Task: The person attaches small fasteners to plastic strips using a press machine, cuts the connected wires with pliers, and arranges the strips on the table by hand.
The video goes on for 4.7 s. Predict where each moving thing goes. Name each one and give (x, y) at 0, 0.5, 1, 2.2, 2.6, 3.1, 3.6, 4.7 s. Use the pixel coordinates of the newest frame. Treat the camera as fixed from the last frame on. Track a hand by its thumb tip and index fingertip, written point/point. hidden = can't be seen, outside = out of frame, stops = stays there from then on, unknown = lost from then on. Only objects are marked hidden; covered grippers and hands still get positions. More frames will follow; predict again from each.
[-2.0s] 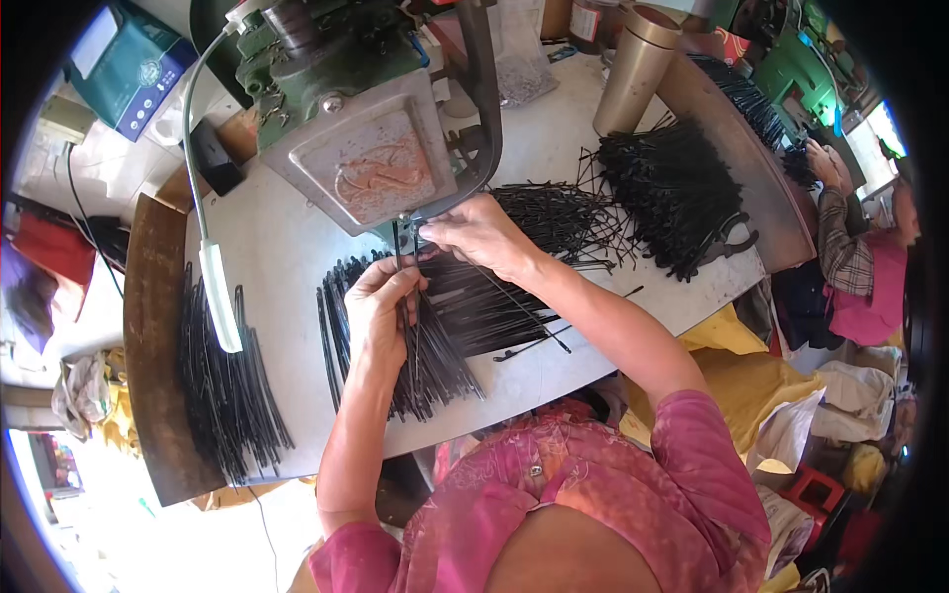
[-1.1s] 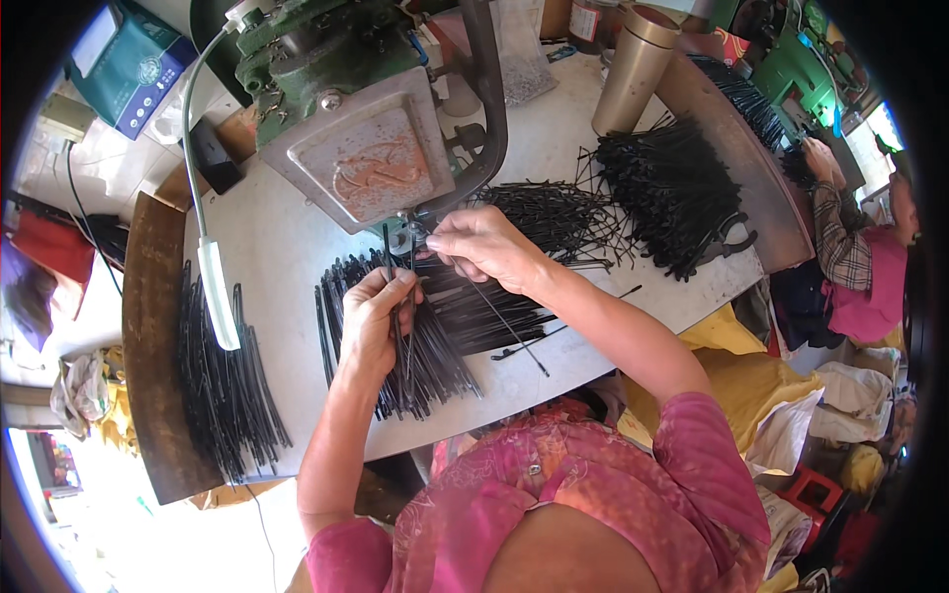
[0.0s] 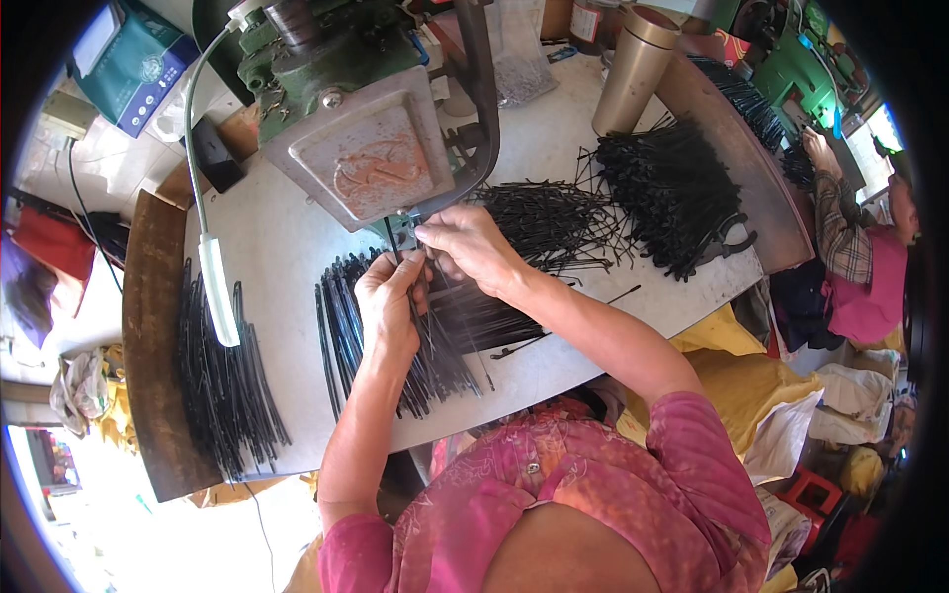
black hinged strip assembly: hidden hidden hidden hidden hidden (428, 271) (398, 243) (402, 250)
left hand: (417, 251)/(418, 261) (416, 249)/(417, 261) (413, 254)/(416, 263) (449, 317)/(449, 306) (472, 302)/(469, 295) (431, 279)/(435, 279) (392, 255)/(391, 249) (416, 245)/(418, 253)
right hand: (422, 230)/(422, 242) (421, 228)/(421, 242) (418, 230)/(420, 244) (518, 228)/(514, 222) (516, 227)/(515, 218) (480, 230)/(481, 226) (457, 198)/(452, 201) (455, 214)/(449, 214)

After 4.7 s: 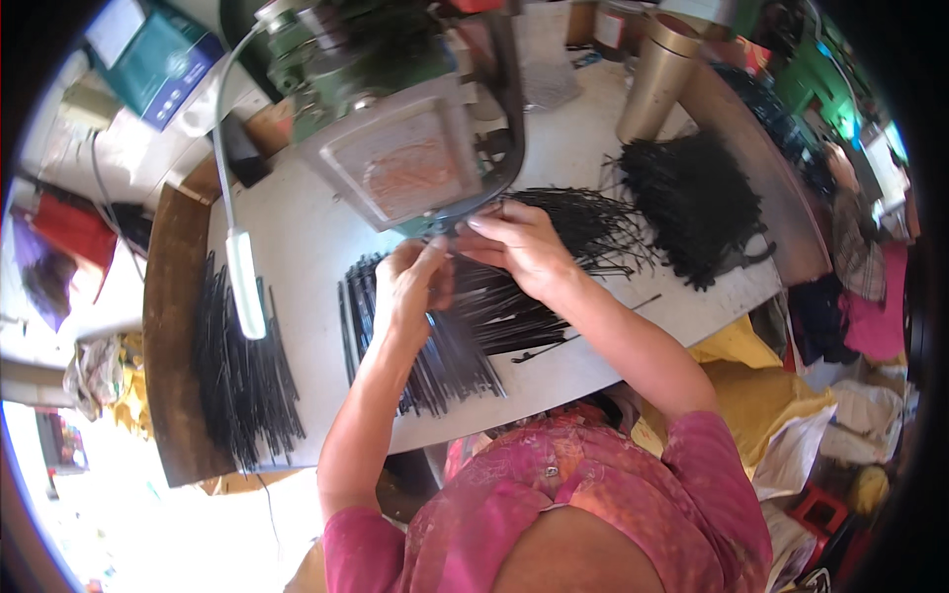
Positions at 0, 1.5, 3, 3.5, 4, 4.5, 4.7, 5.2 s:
black hinged strip assembly: (429, 249) (423, 248) (425, 234) (416, 225) (422, 227) (421, 229) (432, 227) hidden
left hand: (443, 244)/(445, 252) (420, 270)/(417, 244) (417, 241)/(430, 251) (399, 224)/(413, 230) (409, 227)/(424, 236) (410, 231)/(424, 238) (409, 232)/(423, 237) (413, 258)/(425, 255)
right hand: (482, 216)/(477, 216) (453, 229)/(456, 245) (493, 187)/(485, 192) (493, 188)/(482, 196) (492, 189)/(481, 195) (488, 190)/(478, 198) (492, 190)/(480, 199) (661, 256)/(668, 249)

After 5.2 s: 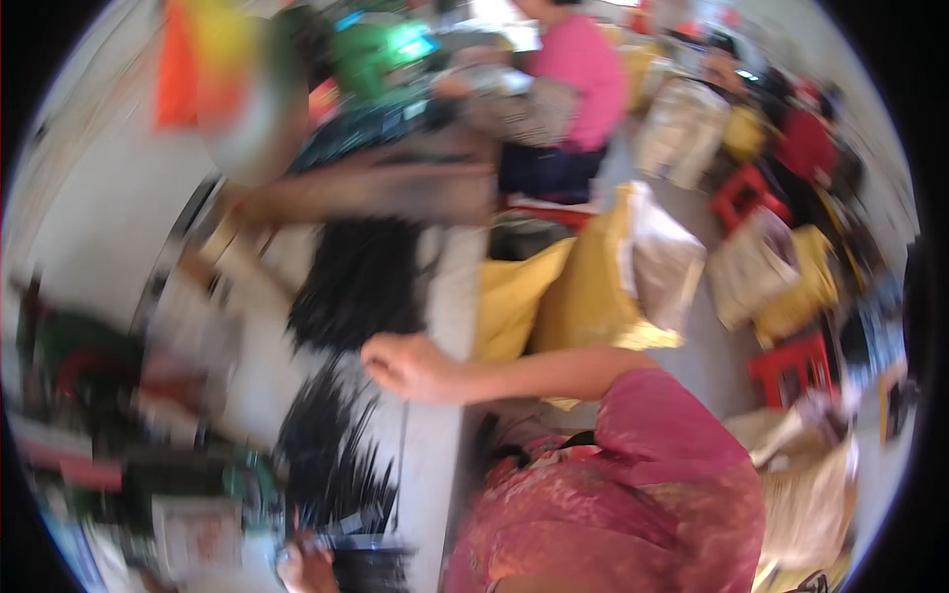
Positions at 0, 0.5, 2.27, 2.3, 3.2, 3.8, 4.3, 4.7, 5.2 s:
thin black rod with tip: hidden hidden hidden hidden (359, 489) (359, 493) (366, 515) (357, 530) (360, 543)
left hand: (285, 549)/(288, 539) (385, 349)/(401, 339) (314, 554)/(307, 549) (313, 552)/(306, 548) (298, 538)/(282, 529) (298, 533)/(284, 526) (301, 538)/(306, 540) (293, 528)/(300, 533) (290, 529)/(294, 532)
right hand: (370, 374)/(369, 363) (391, 362)/(396, 354) (312, 344)/(300, 346) (307, 369)/(295, 372) (275, 512)/(288, 513) (276, 510)/(291, 512) (284, 514)/(296, 517) (277, 515)/(289, 519) (284, 494)/(294, 491)

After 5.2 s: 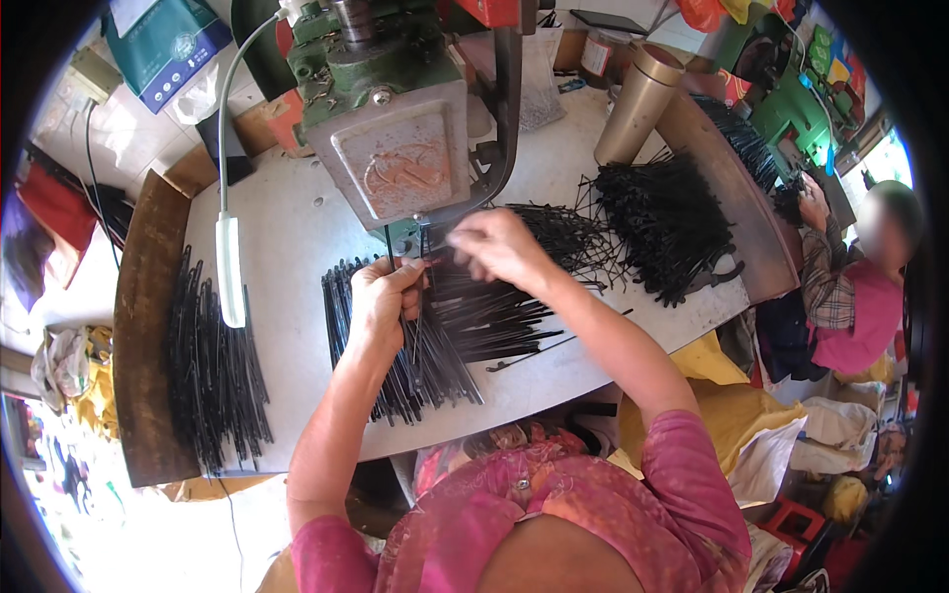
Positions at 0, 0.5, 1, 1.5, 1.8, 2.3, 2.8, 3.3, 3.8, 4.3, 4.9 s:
black hinged strip assembly: (403, 308) (297, 346) (272, 350) stops
black hinged strip assembly: hidden hidden hidden (448, 263) (426, 266) (412, 251) (400, 248) (405, 250) (405, 249) (412, 241) (465, 272)
left hand: (418, 260)/(416, 266) (310, 312)/(297, 301) (460, 296)/(465, 281) (461, 278)/(463, 265) (429, 274)/(428, 271) (392, 253)/(392, 243) (399, 281)/(403, 265) (402, 270)/(402, 251) (399, 270)/(399, 249) (395, 274)/(403, 250) (447, 269)/(451, 274)
right hand: (454, 236)/(457, 244) (524, 225)/(528, 219) (514, 223)/(521, 223) (491, 228)/(492, 229) (470, 246)/(470, 251) (463, 216)/(458, 217) (459, 220)/(455, 219) (459, 220)/(456, 218) (458, 219)/(453, 217) (459, 222)/(454, 221) (480, 246)/(476, 244)

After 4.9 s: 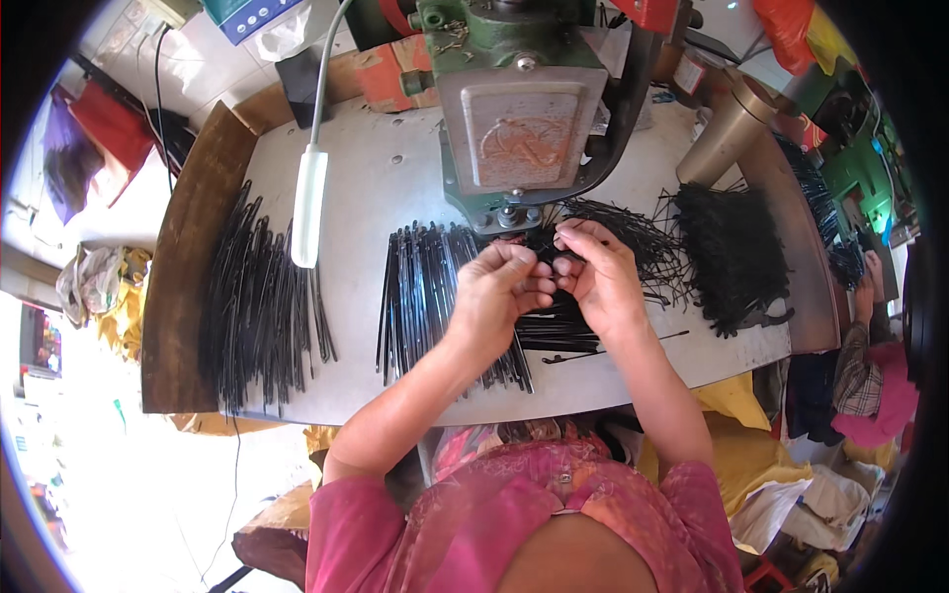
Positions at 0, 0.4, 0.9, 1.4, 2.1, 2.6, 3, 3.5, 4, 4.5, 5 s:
black hinged strip assembly: (543, 258) (554, 273) (538, 260) (531, 257) (483, 279) (509, 227) (491, 207) (493, 208) (480, 218) (474, 275) (482, 292)
left hand: (526, 252)/(529, 257) (378, 265)/(373, 270) (461, 241)/(464, 223) (472, 237)/(475, 218) (480, 284)/(479, 299) (492, 273)/(482, 239) (471, 202)/(483, 218) (471, 202)/(481, 215) (460, 209)/(474, 215) (475, 229)/(484, 231) (480, 246)/(492, 249)
right hand: (563, 236)/(558, 233) (552, 245)/(550, 260) (525, 222)/(526, 248) (519, 220)/(518, 244) (497, 231)/(496, 246) (557, 203)/(542, 206) (557, 187)/(545, 188) (558, 189)/(545, 191) (592, 206)/(584, 208) (697, 240)/(695, 231) (620, 232)/(616, 214)

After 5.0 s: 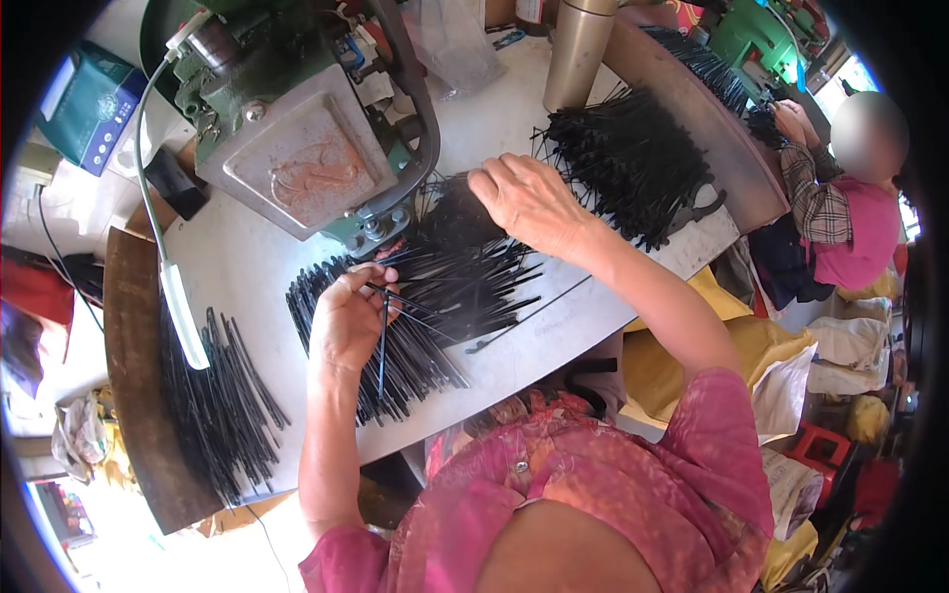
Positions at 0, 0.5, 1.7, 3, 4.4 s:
black hinged strip assembly: (384, 311) (390, 314) (421, 315) (436, 328) (470, 330)
black grooved strip: hidden hidden hidden outside (526, 259)
left hand: (364, 270)/(378, 267) (361, 280)/(376, 275) (456, 313)/(448, 297) (433, 329)/(453, 323) (444, 247)/(456, 250)
right hand: (499, 193)/(486, 178) (504, 182)/(500, 174) (506, 217)/(531, 198) outside (596, 270)/(591, 249)

